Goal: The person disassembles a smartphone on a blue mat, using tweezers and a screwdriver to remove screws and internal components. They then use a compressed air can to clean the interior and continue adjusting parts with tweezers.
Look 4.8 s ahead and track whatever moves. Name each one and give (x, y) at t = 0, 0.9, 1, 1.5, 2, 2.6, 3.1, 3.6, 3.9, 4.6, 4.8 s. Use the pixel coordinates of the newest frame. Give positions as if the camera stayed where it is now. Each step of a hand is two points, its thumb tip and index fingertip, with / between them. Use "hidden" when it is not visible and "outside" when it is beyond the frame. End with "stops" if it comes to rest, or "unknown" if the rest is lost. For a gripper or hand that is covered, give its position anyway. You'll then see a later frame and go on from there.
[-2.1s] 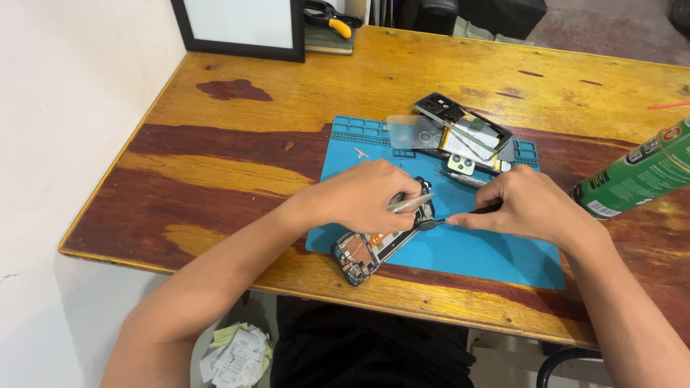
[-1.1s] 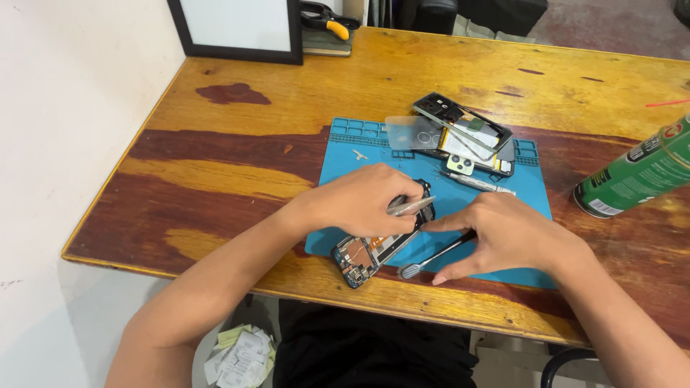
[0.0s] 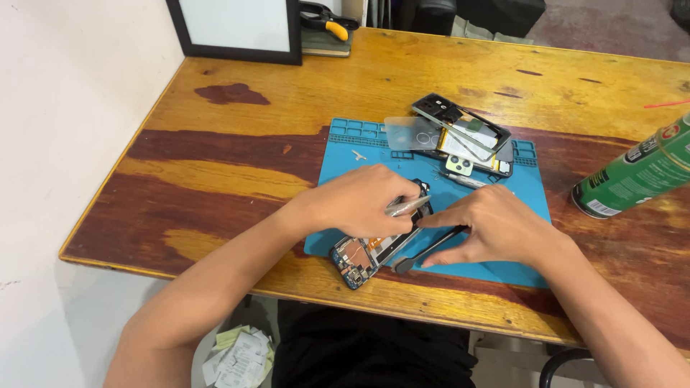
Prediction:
black cleaning brush: (436, 245) (434, 249) (434, 249) (430, 249) (434, 250) (435, 249) (442, 226) (459, 213) (470, 204) (462, 206) (459, 208)
left hand: (402, 224)/(388, 217) (407, 224)/(388, 216) (403, 222)/(383, 216) (405, 223)/(387, 216) (407, 224)/(393, 217) (406, 225)/(391, 218) (407, 225)/(392, 219) (415, 219)/(387, 218) (409, 201)/(399, 226) (406, 255)/(408, 211) (403, 254)/(416, 195)
right hand: (431, 269)/(422, 222) (424, 268)/(422, 223) (421, 269)/(426, 224) (421, 268)/(424, 225) (423, 269)/(426, 228) (427, 271)/(426, 227) (428, 246)/(460, 225) (444, 228)/(471, 210) (455, 222)/(464, 196) (463, 217)/(454, 192) (457, 221)/(446, 191)

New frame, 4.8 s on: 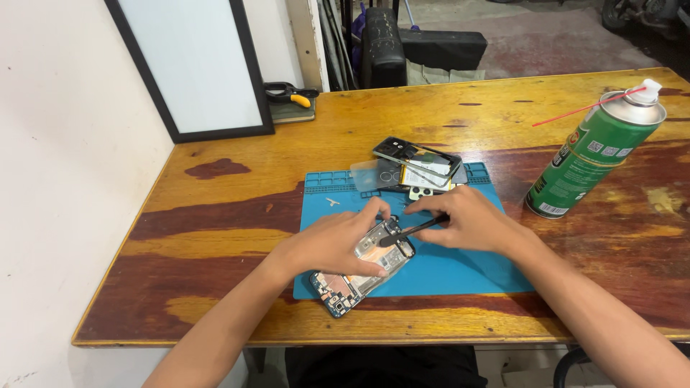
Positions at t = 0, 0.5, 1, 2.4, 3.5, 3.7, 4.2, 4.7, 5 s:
opened smartphone chassis: (362, 269) (361, 270) (361, 268) (376, 273) (380, 273) stops
black cleaning brush: (423, 225) (415, 253) (409, 270) (399, 243) (402, 237) (403, 241) (409, 201) (415, 222) (415, 222)
left hand: (379, 276)/(382, 220) (366, 278)/(384, 215) (372, 288)/(385, 219) (375, 289)/(386, 235) (366, 259)/(363, 247) (361, 256)/(366, 243) (355, 315)/(359, 244) stops
right hand: (423, 237)/(409, 213) (404, 269)/(394, 246) (409, 281)/(401, 273) (407, 249)/(398, 239) (399, 252)/(404, 242) (398, 259)/(400, 240) (410, 208)/(411, 200) (377, 277)/(371, 241) (373, 272)/(369, 254)

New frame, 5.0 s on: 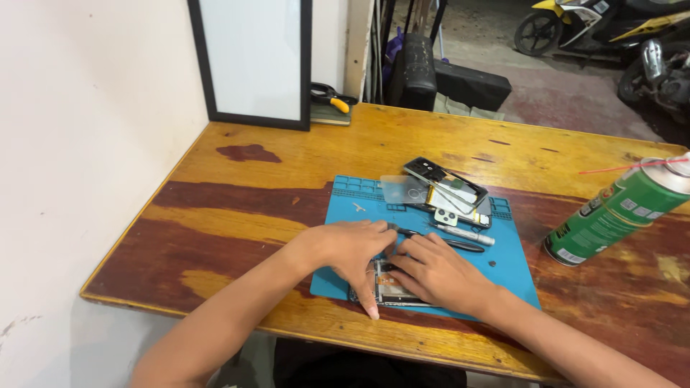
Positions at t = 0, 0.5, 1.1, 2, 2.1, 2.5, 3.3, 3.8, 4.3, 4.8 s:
left hand: (369, 317)/(382, 252) (368, 318)/(376, 259) (370, 317)/(377, 258) (372, 317)/(378, 260) (372, 316)/(376, 260) (373, 315)/(381, 263) (373, 313)/(380, 260) (373, 313)/(379, 258) (374, 312)/(380, 259) (372, 313)/(378, 266)
right hand: (394, 280)/(392, 262) (396, 275)/(392, 263) (403, 273)/(398, 256) (398, 272)/(394, 261) (401, 271)/(398, 264) (405, 270)/(397, 263) (409, 277)/(407, 269) (408, 276)/(402, 264) (400, 276)/(393, 264) (406, 278)/(396, 267)

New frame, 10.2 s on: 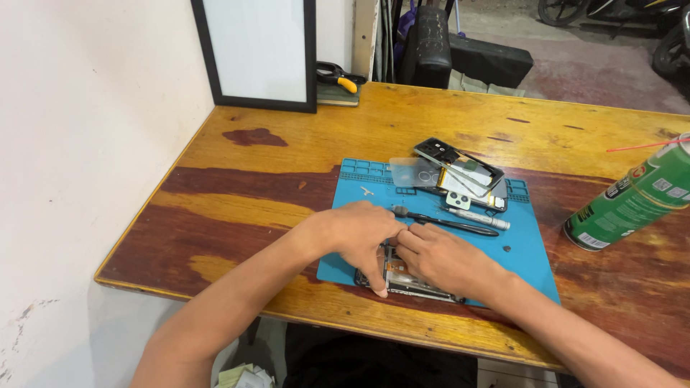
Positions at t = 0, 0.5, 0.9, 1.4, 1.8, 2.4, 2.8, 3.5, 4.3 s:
opened smartphone chassis: (409, 272) (408, 272) (411, 271) (416, 257) stops
left hand: (377, 296)/(385, 253) (377, 296)/(386, 249) (381, 296)/(388, 243) (392, 282)/(389, 235) (392, 279)/(385, 235) stops
right hand: (409, 269)/(408, 253) (410, 273)/(404, 250) (411, 263)/(419, 254) (412, 251)/(410, 237) (419, 248)/(415, 235) (412, 249)/(412, 233) (410, 250)/(421, 240) (413, 250)/(423, 241) (418, 243)/(416, 235)

